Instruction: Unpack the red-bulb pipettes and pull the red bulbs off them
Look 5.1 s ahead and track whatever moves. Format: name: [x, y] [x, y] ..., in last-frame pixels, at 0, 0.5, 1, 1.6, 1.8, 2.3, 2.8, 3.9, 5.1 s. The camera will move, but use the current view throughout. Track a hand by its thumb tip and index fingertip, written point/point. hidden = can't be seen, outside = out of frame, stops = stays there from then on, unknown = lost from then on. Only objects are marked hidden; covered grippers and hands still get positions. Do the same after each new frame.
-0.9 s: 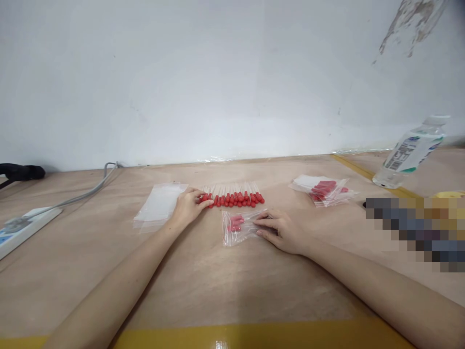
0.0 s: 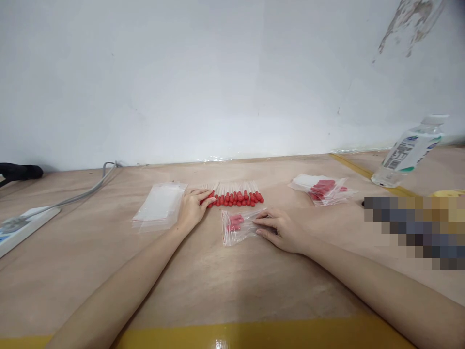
bunch of red-bulb pipettes: [241, 224] [241, 224] [242, 224] [241, 225] [240, 225] [237, 219] [214, 211] [224, 196] hidden
left hand: [214, 198]/[213, 192] [224, 224]/[227, 223] [239, 231]/[243, 219] [236, 233]/[238, 223] [236, 235]/[238, 216] [230, 223]/[233, 215] [209, 212]/[209, 206] [218, 201]/[229, 193] [222, 243]/[227, 222]
right hand: [259, 232]/[251, 223] [259, 232]/[251, 223] [263, 227]/[252, 227] [262, 230]/[256, 218] [262, 231]/[255, 218] [261, 231]/[253, 216] [260, 231]/[253, 217] [261, 231]/[254, 218] [260, 235]/[254, 214]

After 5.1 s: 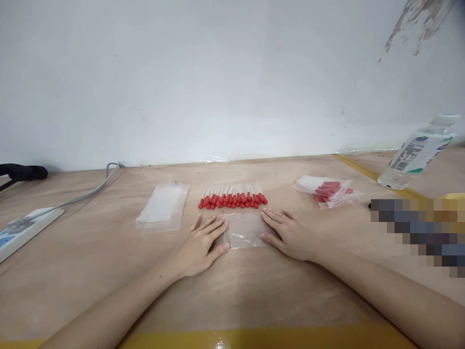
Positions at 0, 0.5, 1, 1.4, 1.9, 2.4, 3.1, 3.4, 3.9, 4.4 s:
clear zip bag: [246, 231] [253, 233] [183, 187] [167, 202] [164, 200] stops
clear zip bag: [326, 189] [322, 187] [316, 188] [308, 239] [257, 239] [255, 235] [255, 236] [254, 237] [251, 236] [248, 232]
left hand: [226, 245]/[231, 224] [229, 230]/[221, 220] [171, 194]/[159, 185] [156, 201]/[151, 193] [222, 227]/[218, 233] [240, 229]/[233, 240] [236, 230]/[228, 238] [231, 225]/[229, 233] [223, 226]/[222, 233] [229, 228]/[234, 228]
right hand: [265, 237]/[258, 215] [314, 191]/[313, 184] [317, 187]/[314, 188] [284, 223]/[277, 222] [236, 220]/[234, 216] [246, 238]/[240, 222] [238, 222]/[232, 228] [240, 221]/[233, 226] [243, 221]/[235, 225] [259, 236]/[256, 228]

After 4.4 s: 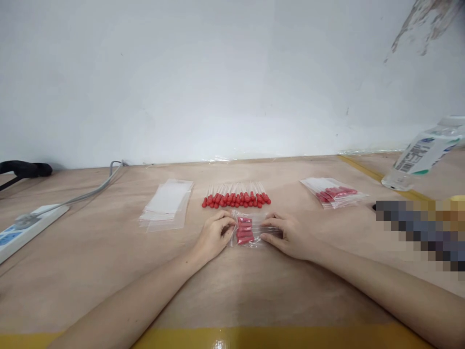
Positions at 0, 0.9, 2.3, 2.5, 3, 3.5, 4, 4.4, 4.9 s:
bunch of red-bulb pipettes: hidden [253, 232] [239, 227] [223, 221] [202, 180] [221, 191] [211, 188] [203, 186] [205, 194]
left hand: [234, 227]/[238, 227] [246, 242]/[243, 233] [235, 231]/[236, 226] [215, 223]/[215, 216] [198, 186]/[195, 180] [224, 193]/[220, 193] [214, 187]/[209, 192] [207, 184]/[201, 189] [203, 193]/[198, 204]

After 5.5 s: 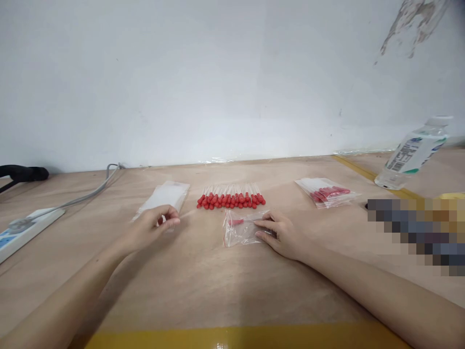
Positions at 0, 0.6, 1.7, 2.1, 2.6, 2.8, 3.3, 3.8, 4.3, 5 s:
clear zip bag: [246, 229] [247, 228] [246, 229] [244, 233] [244, 235] [244, 235] [244, 235] [169, 190] [165, 202] [165, 201]
clear zip bag: [325, 191] [325, 191] [325, 191] [325, 191] [325, 191] [325, 191] [322, 188] [325, 179] [233, 232] [229, 232]
red-bulb pipette: [179, 218] [222, 185] hidden hidden hidden hidden hidden hidden hidden hidden
red-bulb pipette: [244, 222] [244, 222] [193, 181] [235, 191] hidden hidden hidden hidden hidden hidden
left hand: [180, 219]/[177, 221] [224, 186]/[220, 185] [185, 188]/[180, 188] [234, 195]/[234, 194] [236, 252]/[243, 225] [230, 250]/[237, 224] [226, 235]/[220, 224] [164, 196]/[154, 190] [178, 201]/[171, 192] [244, 237]/[251, 220]
right hand: [260, 232]/[253, 224] [260, 233]/[253, 224] [260, 236]/[252, 222] [258, 239]/[249, 226] [257, 243]/[248, 220] [259, 238]/[250, 220] [317, 192]/[320, 190] [325, 180]/[322, 178] [243, 241]/[236, 242] [256, 226]/[253, 230]

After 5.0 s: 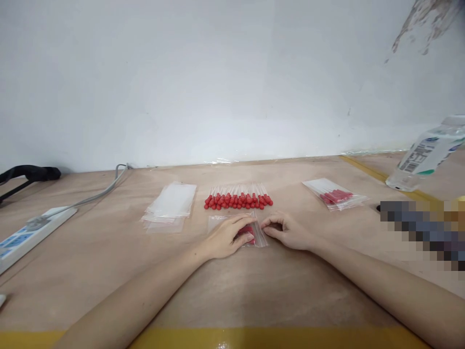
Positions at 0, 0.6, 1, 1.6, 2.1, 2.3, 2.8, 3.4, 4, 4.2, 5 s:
left hand: [252, 237]/[258, 220] [251, 232]/[260, 224] [251, 227]/[258, 228] [252, 227]/[256, 229] [252, 227]/[256, 229] [251, 227]/[256, 229] [250, 224]/[259, 224] [248, 225]/[252, 228] [247, 225]/[251, 229] [247, 224]/[252, 229] [239, 215]/[247, 219]
right hand: [263, 227]/[261, 230] [262, 232]/[261, 235] [261, 235]/[261, 239] [259, 232]/[260, 234] [259, 230]/[261, 234] [258, 231]/[257, 233] [259, 229]/[256, 231] [259, 231]/[251, 231] [257, 232]/[258, 233] [257, 232]/[256, 234] [262, 231]/[260, 231]

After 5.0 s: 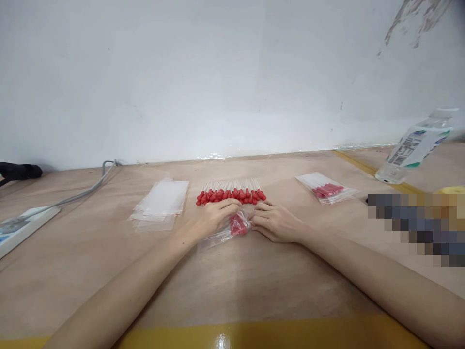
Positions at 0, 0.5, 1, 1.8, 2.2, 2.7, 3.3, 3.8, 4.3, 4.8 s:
clear zip bag: [226, 230] [233, 227] [241, 220] stops
bunch of red-bulb pipettes: hidden hidden hidden [249, 216] [252, 214] [284, 179] [246, 191] hidden hidden hidden
red-bulb pipette: hidden hidden hidden hidden hidden [275, 227] [275, 227] [276, 226] [267, 182] hidden
left hand: [231, 211]/[239, 215] [230, 237]/[232, 211] [240, 231]/[243, 209] [239, 231]/[242, 212] [239, 231]/[241, 212] [237, 230]/[239, 211] [238, 230]/[240, 212] [238, 230]/[240, 212] [239, 231]/[241, 212] [239, 234]/[242, 214]
right hand: [254, 227]/[253, 227] [250, 221]/[246, 223] [251, 220]/[248, 214] [254, 217]/[254, 218] [255, 218]/[253, 214] [292, 172]/[291, 169] [248, 194]/[240, 191] [287, 235]/[288, 228] [269, 186]/[273, 189] [260, 217]/[262, 218]

